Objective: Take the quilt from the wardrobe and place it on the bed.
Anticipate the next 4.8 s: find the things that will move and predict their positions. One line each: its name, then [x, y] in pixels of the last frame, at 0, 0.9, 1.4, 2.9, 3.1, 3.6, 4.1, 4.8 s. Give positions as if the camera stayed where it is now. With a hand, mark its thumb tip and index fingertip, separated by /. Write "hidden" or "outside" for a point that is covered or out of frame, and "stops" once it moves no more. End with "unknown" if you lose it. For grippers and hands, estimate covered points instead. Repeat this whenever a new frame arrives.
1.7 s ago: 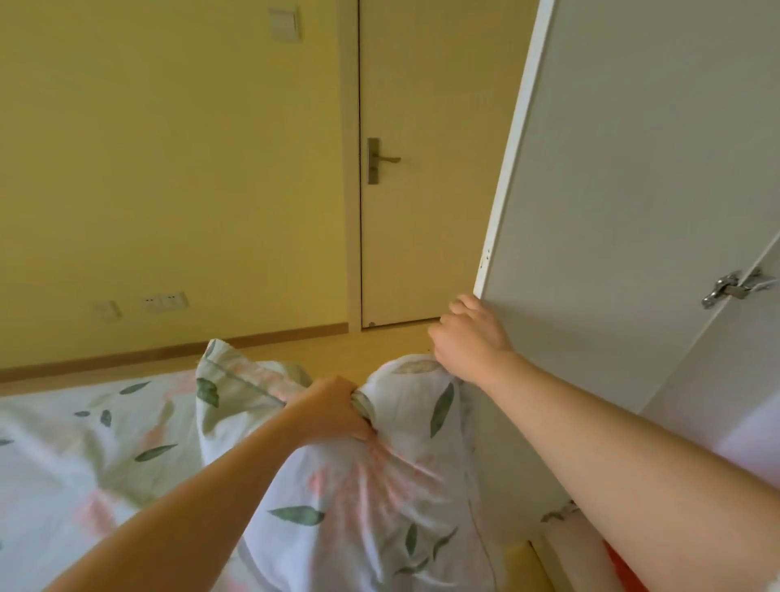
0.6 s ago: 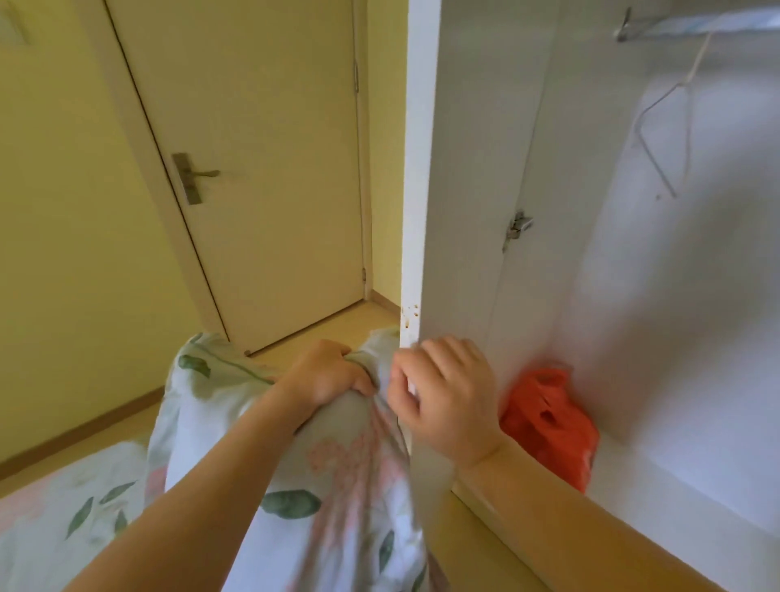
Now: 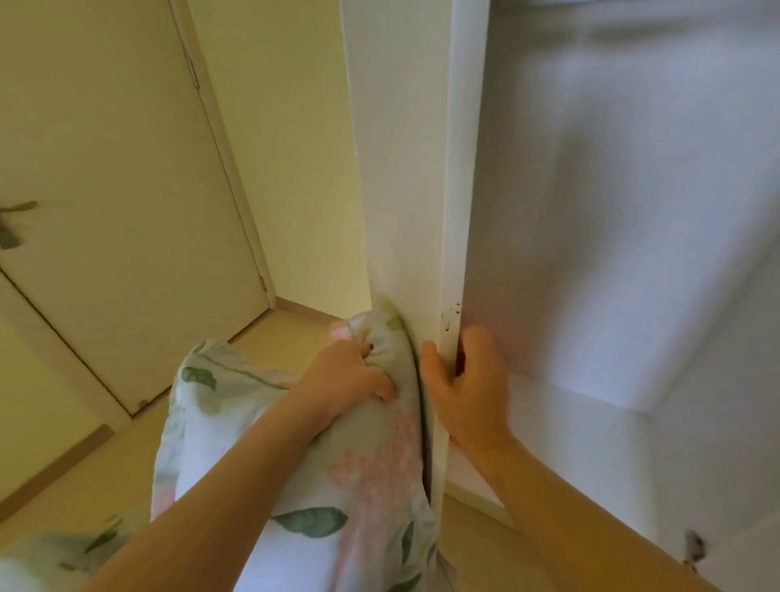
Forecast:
floral pillow: [317, 470] [458, 401] [458, 380] outside outside [522, 473] [414, 380] [401, 328]
white wardrobe door with black knob: [414, 220] [503, 168] [495, 151] [439, 120] stops
white wardrobe door with black knob: [750, 562] [750, 562] [750, 562] hidden hidden outside outside outside
left hand: [399, 391]/[389, 382] [509, 337]/[490, 332] [517, 347]/[507, 344] outside outside [622, 448]/[593, 411] [469, 346]/[456, 335] [458, 281]/[455, 280]
right hand: [421, 343]/[447, 360] [592, 252]/[595, 253] [602, 270]/[636, 254] unknown

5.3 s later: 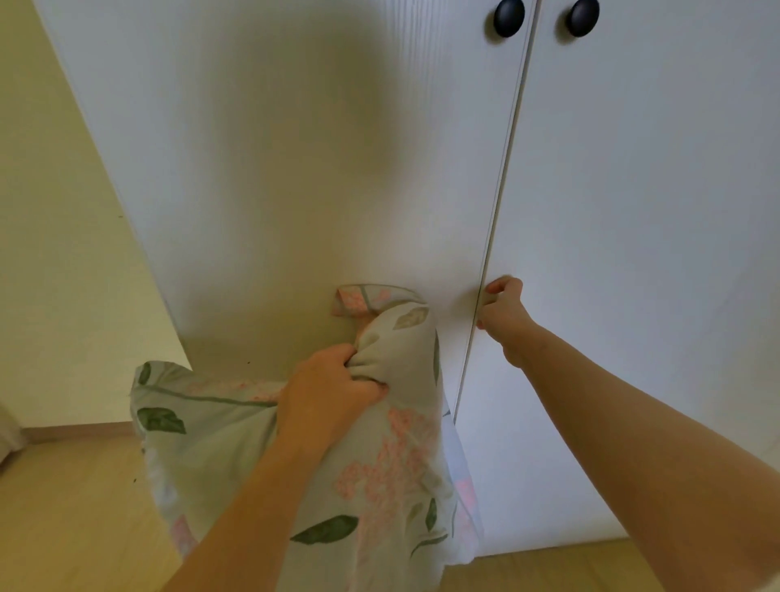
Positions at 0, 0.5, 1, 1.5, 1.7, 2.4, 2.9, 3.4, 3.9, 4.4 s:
floral pillow: [329, 464] [340, 466] [300, 572] outside outside outside outside hidden hidden hidden
white wardrobe door with black knob: [634, 244] [625, 247] [443, 501] [443, 501] [443, 501] hidden hidden hidden hidden hidden
left hand: [383, 379]/[365, 379] [393, 388]/[369, 387] [353, 480]/[339, 473] outside outside outside unknown
right hand: [495, 316]/[488, 289] [489, 320]/[478, 290] [355, 495]/[335, 414] outside outside outside outside unknown

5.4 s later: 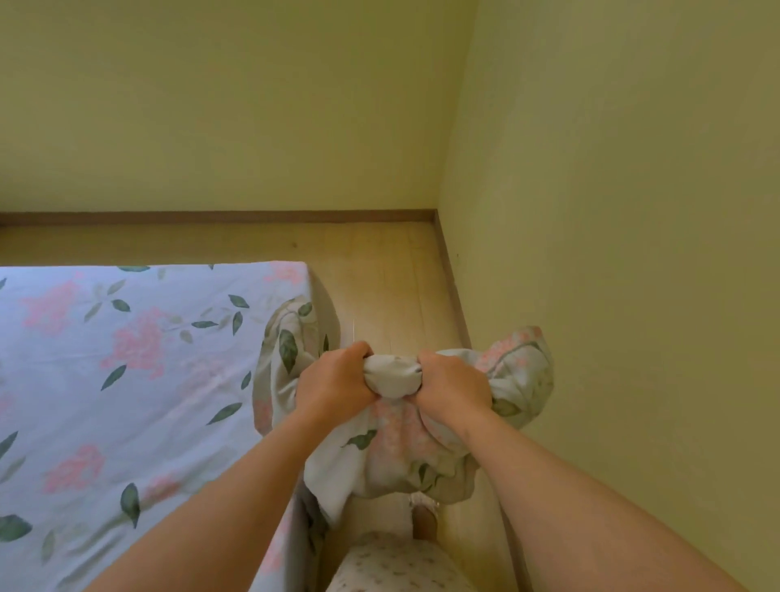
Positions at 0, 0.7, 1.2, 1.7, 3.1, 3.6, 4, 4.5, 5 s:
floral pillow: [396, 427] [409, 212] [374, 157] [337, 123] [54, 98] outside outside outside outside
left hand: [383, 382]/[373, 361] [400, 191]/[391, 185] [362, 139]/[355, 135] [321, 111]/[314, 110] [8, 94]/[2, 93] outside outside outside outside
right hand: [410, 372]/[422, 377] [418, 192]/[421, 194] [378, 139]/[381, 136] [335, 110]/[337, 105] [31, 88]/[31, 74] outside outside outside outside

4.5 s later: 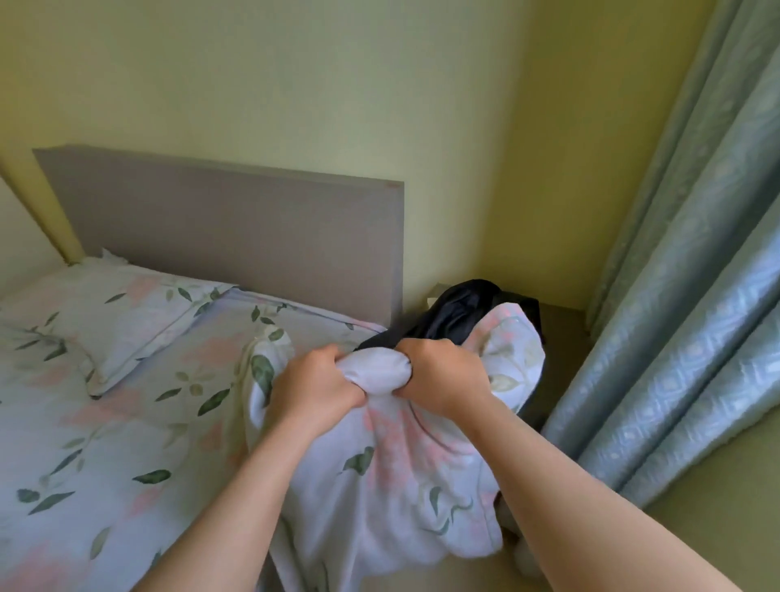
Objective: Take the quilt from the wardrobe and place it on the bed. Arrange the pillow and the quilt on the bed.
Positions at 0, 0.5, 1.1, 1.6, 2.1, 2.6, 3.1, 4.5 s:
floral pillow: [384, 458] [337, 378] [291, 396] [288, 433] [305, 448] [280, 405] [272, 410] [268, 405]
left hand: [359, 395]/[336, 384] [310, 255]/[293, 243] [216, 280]/[197, 254] [245, 348]/[228, 341] [252, 373]/[217, 390] [190, 304]/[194, 307] [222, 337]/[197, 351] [269, 355]/[275, 383]
right hand: [396, 370]/[395, 356] [331, 240]/[331, 229] [255, 254]/[243, 247] [283, 334]/[273, 325] [283, 352]/[293, 330] [253, 270]/[246, 268] [261, 292]/[261, 284] [316, 314]/[329, 322]

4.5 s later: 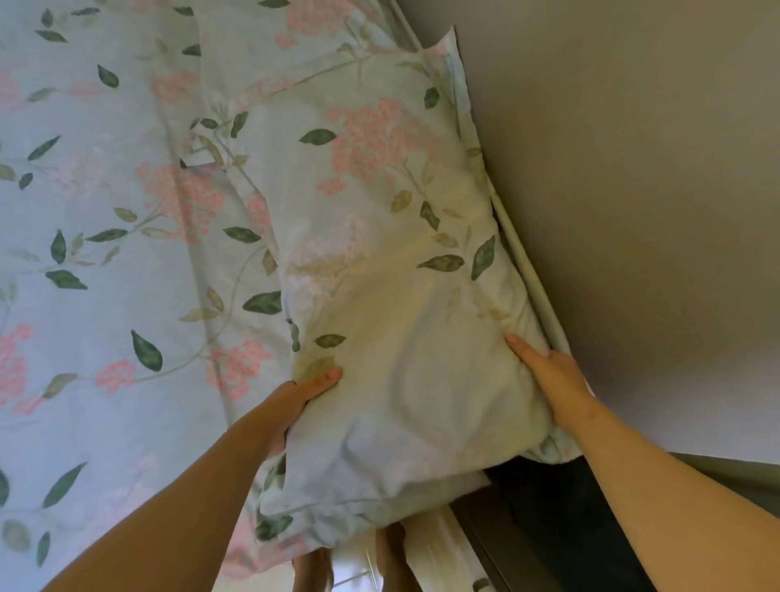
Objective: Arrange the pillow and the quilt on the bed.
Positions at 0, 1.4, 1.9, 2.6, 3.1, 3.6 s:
floral pillow: [299, 30] [299, 30] [299, 30] [299, 30] [291, 28] outside
left hand: [346, 366]/[338, 387] [363, 406]/[352, 343] [338, 309]/[335, 286] [257, 99]/[260, 92] [272, 85]/[231, 91] outside/[222, 1]
right hand: [507, 333]/[521, 343] [489, 348]/[510, 317] [454, 307]/[468, 274] [355, 100]/[361, 81] [368, 67]/[413, 67] outside

